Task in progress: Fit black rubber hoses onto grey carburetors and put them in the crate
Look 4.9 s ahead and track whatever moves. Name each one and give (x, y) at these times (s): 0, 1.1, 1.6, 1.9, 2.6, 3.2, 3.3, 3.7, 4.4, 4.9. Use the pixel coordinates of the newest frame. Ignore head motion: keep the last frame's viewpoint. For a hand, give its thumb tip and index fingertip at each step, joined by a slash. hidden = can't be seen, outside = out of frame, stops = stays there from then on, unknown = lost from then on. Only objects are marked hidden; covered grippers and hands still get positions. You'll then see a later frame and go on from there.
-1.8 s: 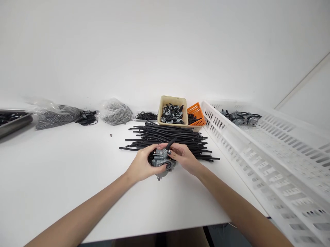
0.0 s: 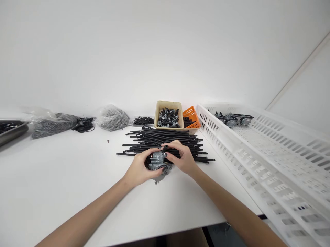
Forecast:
grey metal carburetor: (159, 165) (145, 155) (138, 151) (138, 151) (141, 153) (137, 154) (137, 155) (135, 156) (141, 158) (143, 160)
carburetor cap with black elbow: (166, 149) (143, 133) (133, 130) (132, 130) (134, 132) (129, 134) (129, 135) (126, 136) (132, 136) (138, 137)
black rubber hose: hidden (186, 140) (181, 142) (181, 143) (177, 150) (182, 160) (189, 169) (184, 169) (166, 146) (157, 156)
left hand: (161, 168)/(161, 151) (140, 144)/(148, 143) (132, 141)/(137, 140) (132, 140)/(138, 140) (133, 142)/(138, 142) (129, 144)/(132, 146) (128, 145)/(131, 147) (125, 146)/(129, 148) (132, 148)/(135, 148) (133, 147)/(139, 148)
right hand: (165, 154)/(161, 148) (185, 137)/(185, 139) (168, 143)/(168, 141) (167, 146)/(167, 147) (157, 156)/(157, 157) (152, 162)/(155, 164) (151, 162)/(156, 164) (147, 164)/(155, 166) (152, 159)/(165, 149) (151, 163)/(152, 145)

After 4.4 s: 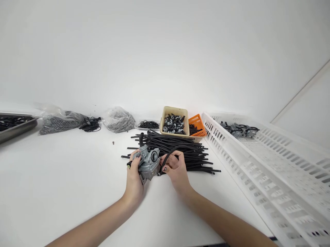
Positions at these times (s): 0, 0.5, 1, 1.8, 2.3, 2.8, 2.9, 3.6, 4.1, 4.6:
grey metal carburetor: (149, 163) (151, 166) (157, 172) (149, 155) (150, 157) (150, 158) (151, 158) (156, 161) (169, 147) (249, 84)
carburetor cap with black elbow: (142, 141) (147, 141) (157, 146) (153, 137) (155, 138) (154, 138) (153, 138) (159, 141) (205, 104) (255, 64)
black rubber hose: (174, 153) (165, 163) (168, 176) (156, 161) (159, 160) (159, 160) (158, 160) (155, 156) (171, 148) (247, 85)
left hand: (141, 152)/(143, 152) (142, 152)/(147, 153) (147, 152)/(158, 161) (153, 153)/(145, 143) (153, 153)/(147, 144) (151, 153)/(146, 145) (152, 152)/(147, 145) (155, 151)/(153, 144) (149, 150)/(148, 135) (152, 152)/(154, 137)
right hand: (160, 166)/(172, 156) (159, 170)/(160, 151) (164, 191)/(162, 145) (160, 169)/(158, 167) (168, 163)/(164, 164) (164, 161)/(165, 165) (163, 163)/(166, 166) (159, 168)/(162, 150) (168, 160)/(173, 145) (247, 89)/(255, 75)

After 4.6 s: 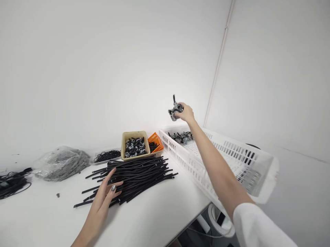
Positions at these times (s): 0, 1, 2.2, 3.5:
grey metal carburetor: (176, 111) (176, 139) hidden hidden
left hand: (113, 184)/(114, 169) (123, 191)/(130, 181) (136, 199)/(146, 165) (134, 198)/(140, 171)
right hand: (175, 114)/(177, 106) (173, 145)/(174, 143) (134, 198)/(126, 171) (128, 203)/(120, 182)

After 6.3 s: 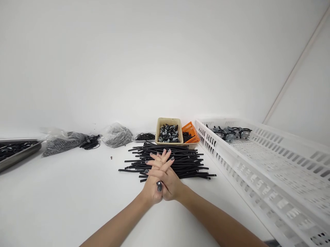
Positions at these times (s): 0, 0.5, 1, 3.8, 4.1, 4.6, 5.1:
right hand: (157, 185)/(147, 175) (156, 185)/(146, 176) (153, 188)/(144, 179) (151, 192)/(144, 181) (150, 191)/(143, 180) (150, 189)/(142, 178) (148, 196)/(142, 181)

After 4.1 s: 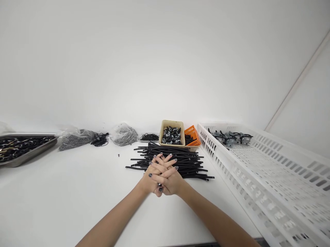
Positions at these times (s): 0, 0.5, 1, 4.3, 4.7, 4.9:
right hand: (154, 188)/(148, 177) (153, 186)/(147, 176) (152, 192)/(147, 179) (133, 182)/(137, 168) (157, 185)/(148, 174) (164, 170)/(155, 161)

